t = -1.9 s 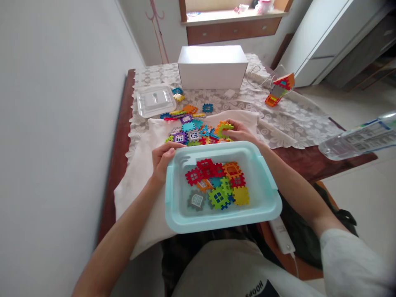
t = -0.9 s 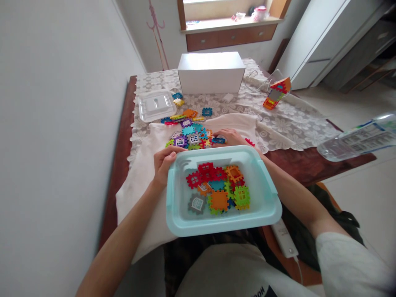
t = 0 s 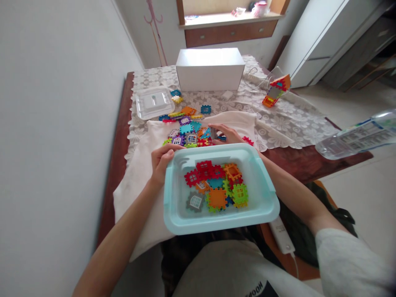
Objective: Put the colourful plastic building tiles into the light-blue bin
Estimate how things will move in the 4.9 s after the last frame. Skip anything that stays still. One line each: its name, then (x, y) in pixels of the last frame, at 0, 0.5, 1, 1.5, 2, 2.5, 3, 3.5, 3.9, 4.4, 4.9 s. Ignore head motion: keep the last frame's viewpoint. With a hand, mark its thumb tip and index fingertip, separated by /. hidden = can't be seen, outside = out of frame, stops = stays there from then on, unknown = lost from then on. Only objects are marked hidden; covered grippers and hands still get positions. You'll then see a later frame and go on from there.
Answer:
light-blue triangular tile: (207, 133) (208, 134) (220, 135) (241, 137) (221, 195) stops
grey square tile: hidden hidden hidden (243, 131) (201, 185) stops
blue tile with white window: hidden hidden hidden (224, 140) (224, 140) (225, 136) (225, 139) (227, 137) (232, 134) (232, 154) (234, 167)
lime green tile: hidden hidden hidden hidden (234, 139) hidden hidden hidden (230, 135) (224, 157) (220, 167)
right hand: (213, 141)/(207, 126) (216, 137)/(209, 123) (212, 137)/(210, 136) (257, 126)/(222, 126) (228, 144)/(224, 130) (227, 143)/(218, 128) (222, 145)/(217, 139) (221, 143)/(218, 142) (225, 132)/(225, 127) (237, 150)/(228, 141) (242, 146)/(239, 138)

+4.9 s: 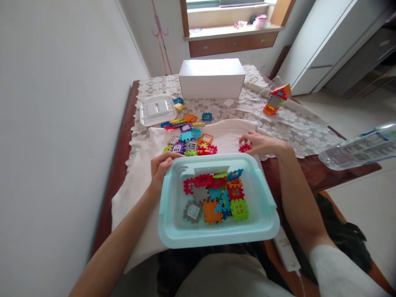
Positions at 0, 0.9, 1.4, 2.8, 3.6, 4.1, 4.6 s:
red tile: (245, 148) (235, 146) (219, 136) (212, 127) (218, 156) (210, 194) (210, 194)
purple tile with white window: (178, 148) (178, 148) (178, 148) (169, 148) (186, 188) (186, 188) hidden
lime green window tile: hidden hidden hidden (208, 138) (224, 184) (227, 197) (227, 197)
grey tile with white window: hidden hidden hidden hidden hidden (203, 180) (188, 186)
left hand: (173, 159)/(183, 160) (171, 157)/(182, 161) (169, 153)/(170, 144) (163, 156)/(167, 150) (177, 167)/(186, 159) (166, 148)/(174, 152) (181, 159)/(177, 144)
right hand: (243, 154)/(240, 146) (230, 152)/(227, 147) (214, 144)/(213, 136) (214, 134)/(211, 122) (225, 161)/(215, 153) (231, 137)/(218, 136) (205, 157)/(197, 147)

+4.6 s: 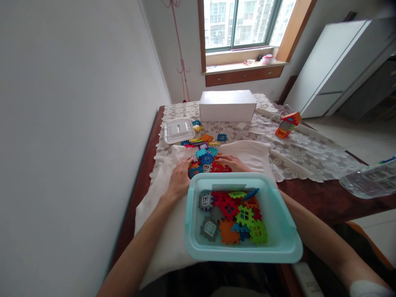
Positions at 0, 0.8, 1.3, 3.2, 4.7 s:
lime green window tile: hidden (188, 168) (187, 168) (219, 204) (219, 204)
dark blue tile: hidden hidden hidden (185, 166) (206, 199)
left hand: (199, 174)/(196, 160) (196, 167)/(191, 164) (194, 169)/(191, 165) (191, 165)/(192, 161) (199, 169)/(198, 158)

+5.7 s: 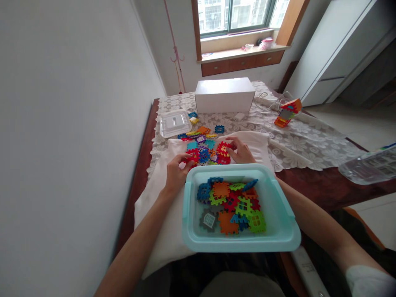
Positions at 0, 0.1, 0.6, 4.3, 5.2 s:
red window tile: (192, 156) (190, 154) (188, 151) (204, 191) (204, 191)
red window tile: (224, 148) (226, 148) (225, 150) (229, 189) (229, 189)
left hand: (194, 161)/(192, 158) (192, 159)/(190, 156) (189, 157)/(185, 158) (202, 162)/(202, 161) (198, 159)/(197, 156)
right hand: (225, 150)/(223, 142) (227, 149)/(224, 142) (222, 156)/(224, 152) (226, 157)/(218, 147) (222, 154)/(220, 147)

